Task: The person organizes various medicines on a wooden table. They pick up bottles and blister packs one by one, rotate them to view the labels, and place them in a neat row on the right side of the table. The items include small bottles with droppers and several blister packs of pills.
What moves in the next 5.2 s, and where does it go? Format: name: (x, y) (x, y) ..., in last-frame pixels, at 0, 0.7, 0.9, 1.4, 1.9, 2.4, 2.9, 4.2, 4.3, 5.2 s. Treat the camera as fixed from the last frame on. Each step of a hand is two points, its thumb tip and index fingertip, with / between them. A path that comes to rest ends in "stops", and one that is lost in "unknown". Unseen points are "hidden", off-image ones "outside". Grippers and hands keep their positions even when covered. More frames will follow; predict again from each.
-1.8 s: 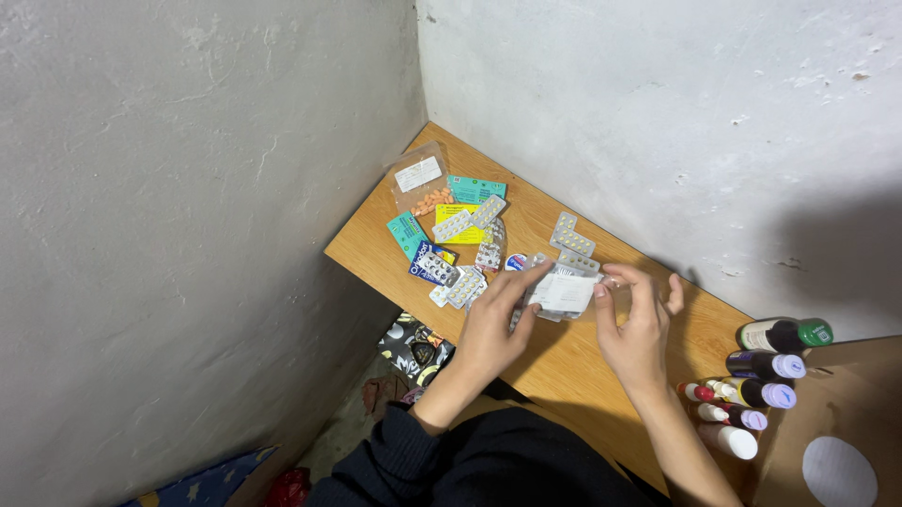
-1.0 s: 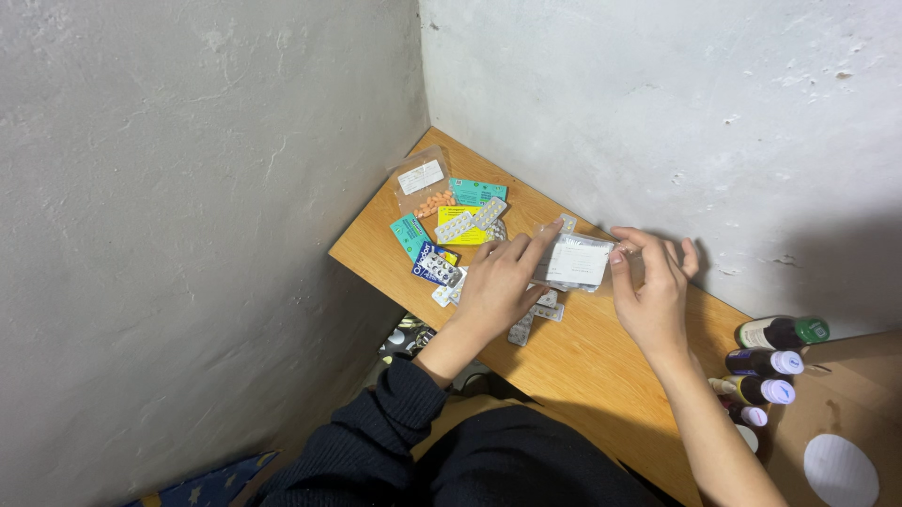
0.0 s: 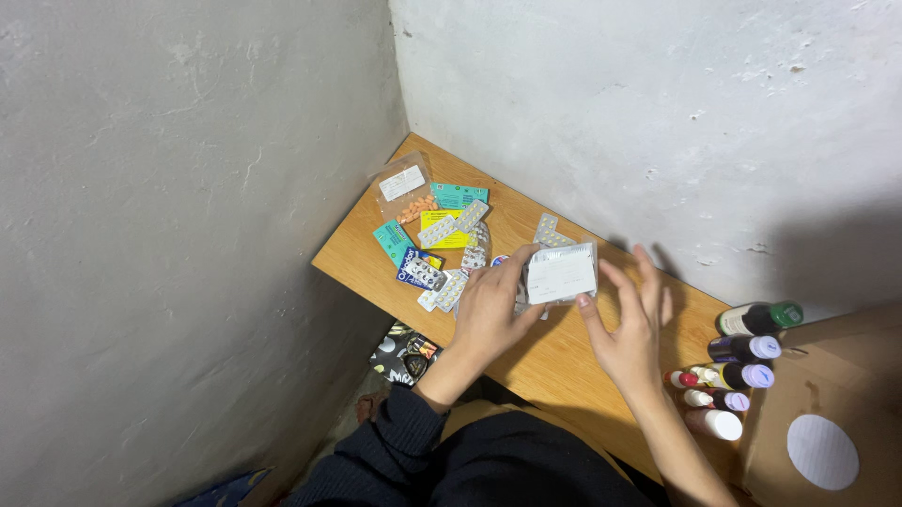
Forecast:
clear medicine pouch with white label: (561, 273) (606, 347) (610, 349) (632, 346) (656, 313) (667, 289) stops
yellow medicine box: (445, 228) (445, 228) (445, 228) (445, 228) (445, 228) (445, 228) (445, 228) (459, 207) (467, 211) (564, 296)
silver blister strip of pale pills: (438, 231) (438, 231) (438, 231) (438, 231) (438, 231) (438, 231) (438, 231) (451, 193) hidden hidden
silver blister pack with dark print: (475, 249) (475, 249) (475, 249) (475, 249) (475, 249) (475, 249) (475, 249) (487, 229) (491, 237) hidden
left hand: (546, 304)/(534, 246) (576, 351)/(572, 303) (571, 350)/(578, 326) (575, 378)/(590, 322) (581, 368)/(587, 319) (580, 370)/(584, 322) (563, 362)/(575, 335) (462, 228)/(428, 178) (466, 239)/(437, 186) (549, 323)/(556, 261)
right hand: (581, 299)/(604, 267) (595, 353)/(597, 340) (599, 355)/(604, 331) (615, 353)/(626, 324) (595, 371)/(612, 344) (611, 337)/(632, 313) (569, 356)/(575, 315) (562, 348)/(571, 317) (561, 348)/(570, 316) (575, 301)/(591, 271)

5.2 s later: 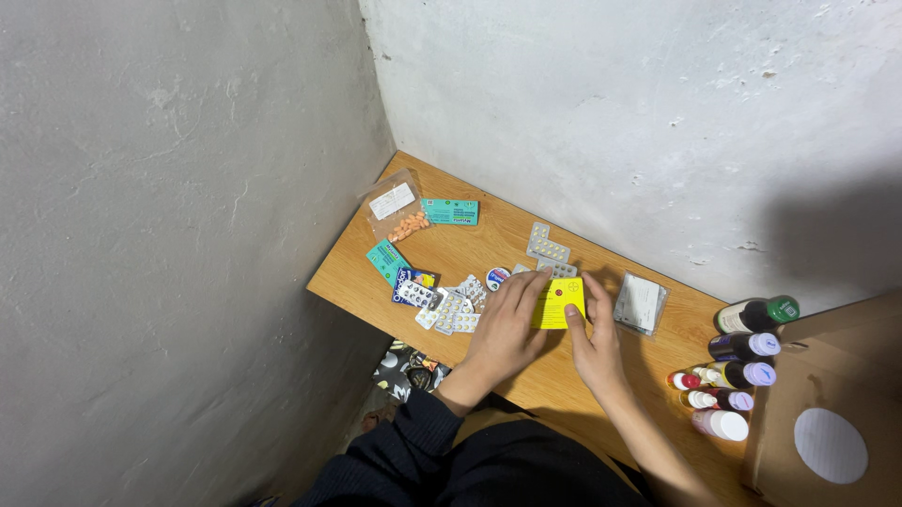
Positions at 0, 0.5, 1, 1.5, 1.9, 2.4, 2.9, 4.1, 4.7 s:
yellow medicine box: (558, 303) (577, 289) (575, 283) (578, 286) (587, 280) (596, 281) (593, 281) (575, 285) (572, 287)
left hand: (545, 331)/(546, 269) (541, 317)/(538, 254) (543, 313)/(531, 244) (546, 313)/(534, 247) (545, 310)/(539, 255) (549, 305)/(544, 255) (546, 302)/(543, 255) (561, 302)/(538, 254) (551, 297)/(550, 265)
right hand: (570, 307)/(584, 276) (607, 296)/(615, 262) (603, 301)/(611, 270) (603, 307)/(617, 273) (607, 311)/(614, 293) (610, 318)/(611, 307) (606, 319)/(610, 307) (590, 326)/(596, 311) (590, 323)/(589, 312)

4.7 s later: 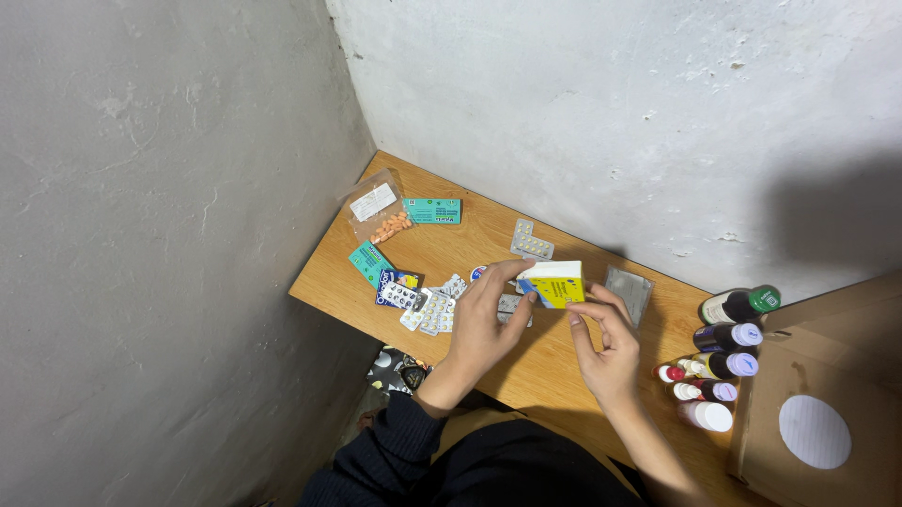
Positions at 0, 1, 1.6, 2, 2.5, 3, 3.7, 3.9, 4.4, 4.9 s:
yellow medicine box: (552, 283) (541, 281) (610, 290) (679, 316) (708, 336) (730, 302) (711, 298) (705, 300) (722, 315) (710, 291)
left hand: (531, 294)/(529, 262) (522, 300)/(505, 257) (599, 341)/(594, 283) (647, 337)/(664, 293) (672, 330)/(696, 283) (680, 362)/(695, 315) (678, 311)/(693, 270) (678, 305)/(686, 260) (679, 297)/(698, 244) (676, 343)/(698, 297)
right hand: (574, 318)/(572, 307) (564, 319)/(589, 285) (615, 330)/(625, 301) (670, 348)/(682, 319) (724, 355)/(733, 327) (749, 330)/(768, 315) (701, 343)/(756, 308) (710, 341)/(766, 302) (732, 327)/(740, 294) (701, 322)/(714, 289)

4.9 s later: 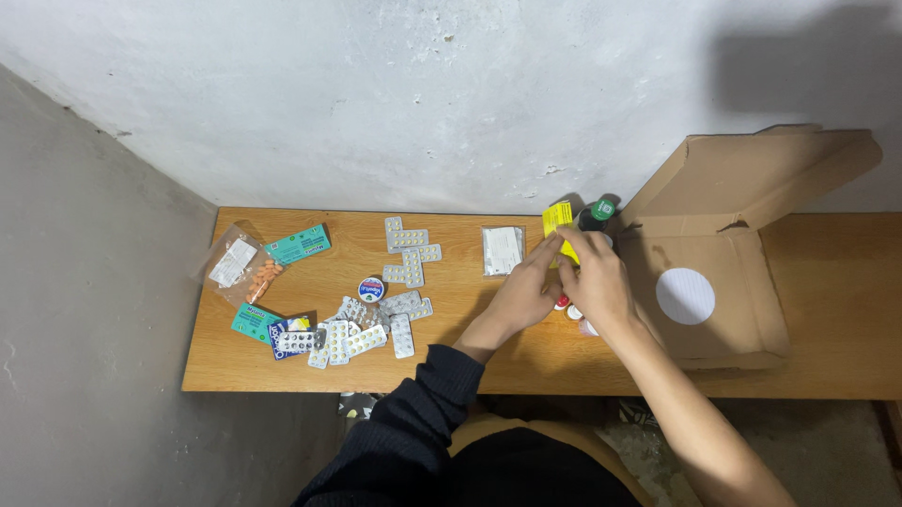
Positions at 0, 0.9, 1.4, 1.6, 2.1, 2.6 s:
yellow medicine box: (560, 228) (561, 239) (559, 233) (546, 247) stops
left hand: (553, 284)/(557, 235) (553, 282)/(562, 242) (540, 286)/(542, 244) (522, 284)/(517, 236) (465, 303)/(440, 256) (389, 448)/(342, 433)
right hand: (562, 259)/(561, 226) (563, 272)/(564, 240) (547, 272)/(547, 245) (525, 263)/(528, 233) (462, 285)/(458, 249) (429, 398)/(403, 372)

